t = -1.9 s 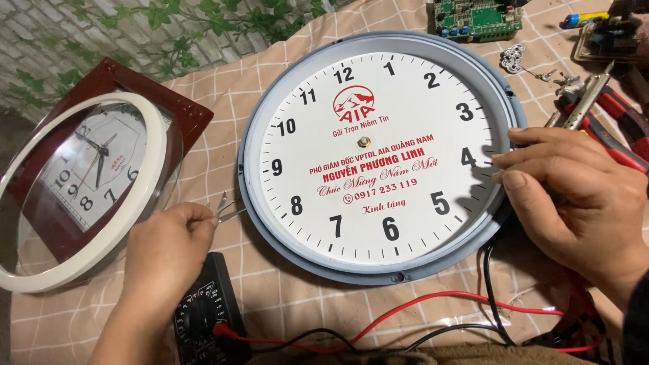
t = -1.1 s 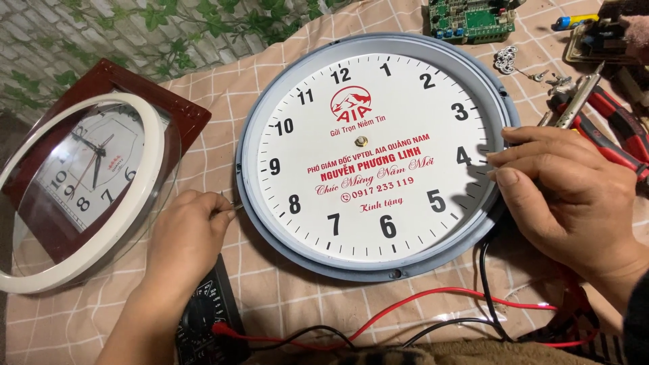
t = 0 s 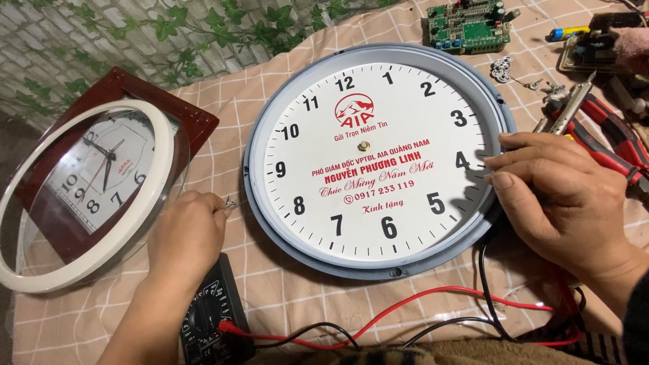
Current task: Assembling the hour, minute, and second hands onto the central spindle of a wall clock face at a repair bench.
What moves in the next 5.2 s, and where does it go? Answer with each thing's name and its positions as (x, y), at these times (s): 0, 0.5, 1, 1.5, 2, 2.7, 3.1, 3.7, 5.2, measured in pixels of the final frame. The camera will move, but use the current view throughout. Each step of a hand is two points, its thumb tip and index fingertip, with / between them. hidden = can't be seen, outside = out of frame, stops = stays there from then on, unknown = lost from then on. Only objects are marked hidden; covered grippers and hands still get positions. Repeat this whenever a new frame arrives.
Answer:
long black minute hand: hidden hidden (202, 175) (349, 165) (374, 192) (451, 108) (471, 124) (446, 165) (382, 137)
small orange second hand: hidden hidden (201, 166) (346, 98) (370, 131) (212, 194) (226, 208) hidden (198, 209)
left hand: (229, 212)/(222, 211) (217, 206)/(221, 210) (194, 176)/(199, 179) (353, 120)/(354, 120) (374, 156)/(376, 158) (200, 203)/(213, 194) (210, 210)/(220, 205) (335, 142)/(346, 148) (351, 195)/(348, 173)
right hand: (500, 169)/(494, 177) (500, 171)/(494, 176) (513, 153)/(506, 163) (426, 124)/(411, 134) (379, 137)/(381, 150) (489, 64)/(491, 67) (481, 79)/(476, 41) (424, 129)/(430, 84) (395, 140)/(386, 137)

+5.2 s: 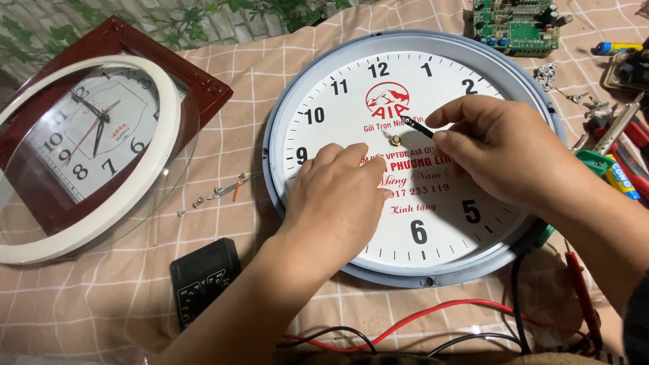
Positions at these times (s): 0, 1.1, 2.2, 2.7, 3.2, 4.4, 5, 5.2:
long black minute hand: (426, 131) (421, 131) (426, 129) (430, 131) (386, 117) (418, 137) (416, 109) (414, 110)
short black hour hand: (231, 187) (231, 187) (226, 174) (224, 177) (374, 195) (417, 167) (410, 135) (410, 135)
left hand: (384, 190)/(380, 166) (196, 194)/(207, 194) (201, 209)/(200, 221) (214, 207)/(223, 210) (348, 223)/(353, 228) (394, 163)/(397, 175) (380, 161)/(385, 144) (380, 164)/(381, 157)
right hand: (441, 136)/(429, 131) (440, 134)/(427, 137) (442, 138)/(432, 141) (450, 134)/(430, 133) (415, 165)/(392, 150) (432, 174)/(421, 160) (426, 137)/(416, 128) (422, 137)/(414, 128)

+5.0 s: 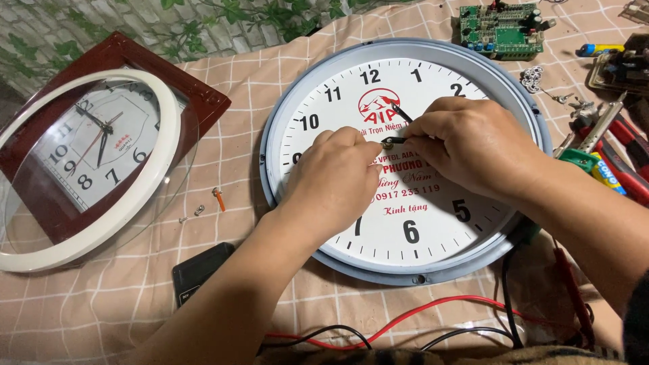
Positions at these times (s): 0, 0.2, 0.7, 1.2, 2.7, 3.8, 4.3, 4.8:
long black minute hand: (405, 116) (404, 117) (403, 116) (405, 119) (406, 146) (404, 145) (403, 144) (423, 126)
short black hour hand: (400, 140) (399, 141) (400, 142) (404, 144) hidden (416, 147) stops
left hand: (371, 166)/(377, 149) (372, 169)/(373, 162) (388, 177)/(389, 162) (398, 179)/(396, 156) (399, 181)/(398, 156) (397, 183)/(402, 160) (397, 184)/(396, 164) (399, 183)/(394, 161)
right hand: (415, 142)/(406, 133) (412, 142)/(404, 134) (413, 144)/(400, 133) (413, 149)/(403, 137) (418, 143)/(411, 152) (424, 142)/(410, 136) (422, 146)/(411, 138) (437, 130)/(431, 138)

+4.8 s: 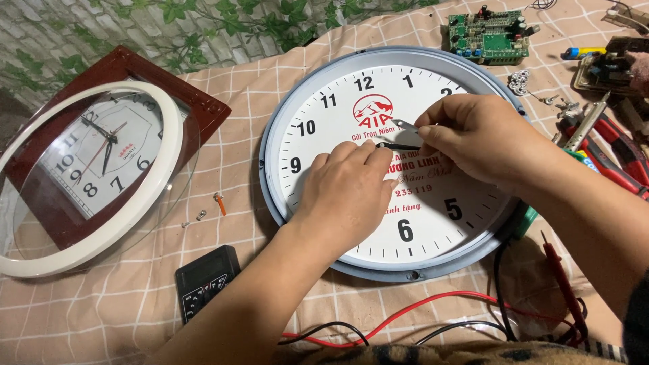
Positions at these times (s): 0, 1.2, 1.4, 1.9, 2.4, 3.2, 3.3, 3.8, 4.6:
long black minute hand: (412, 128) (410, 127) (397, 140) (392, 146) (391, 145) (388, 143) (388, 142) (393, 143) (399, 144)
left hand: (390, 183)/(385, 162) (395, 186)/(390, 156) (394, 187)/(388, 158) (394, 186)/(388, 155) (392, 187)/(388, 162) (389, 187)/(385, 158) (391, 186)/(387, 157) (393, 182)/(392, 149) (393, 183)/(393, 147)
right hand: (425, 131)/(419, 139) (427, 134)/(414, 128) (417, 140)/(398, 134) (407, 149)/(390, 138) (408, 151)/(390, 140) (406, 158)/(387, 143) (410, 157)/(388, 143) (418, 157)/(395, 142) (420, 156)/(398, 137)

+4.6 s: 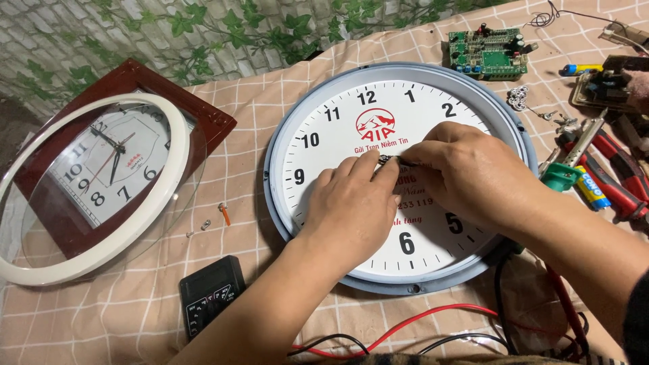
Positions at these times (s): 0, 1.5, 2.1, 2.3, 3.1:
long black minute hand: (400, 160) (419, 164) stops
small orange second hand: (225, 215) (235, 208) (237, 207) (237, 201) (244, 157)
left hand: (394, 198)/(394, 163) (213, 209)/(225, 208) (219, 214)/(227, 203) (222, 211)/(228, 211) (237, 177)/(241, 181)
right hand: (420, 172)/(399, 153) (435, 176)/(423, 159) (436, 179)/(423, 162) stops

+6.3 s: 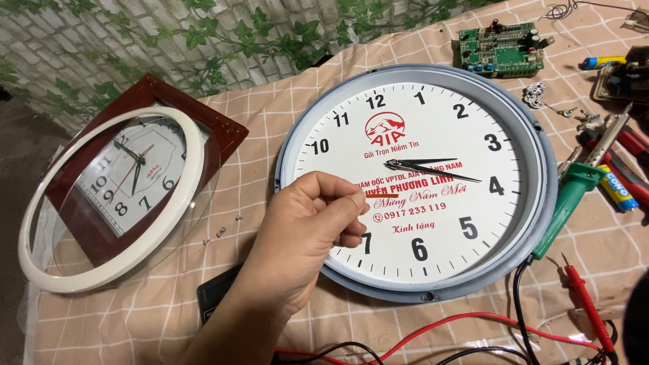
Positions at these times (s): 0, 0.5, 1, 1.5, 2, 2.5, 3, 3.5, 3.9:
small orange second hand: (380, 196) (384, 199) (434, 191) (427, 208) (421, 210) (417, 207) (437, 137) (411, 143) (396, 155)
left hand: (364, 199)/(357, 196) (367, 201)/(360, 200) (412, 193)/(405, 191) (416, 207)/(406, 204) (418, 209)/(409, 206) (411, 207)/(409, 198) (377, 181)/(384, 173) (364, 168)/(373, 165) (366, 156)/(380, 156)

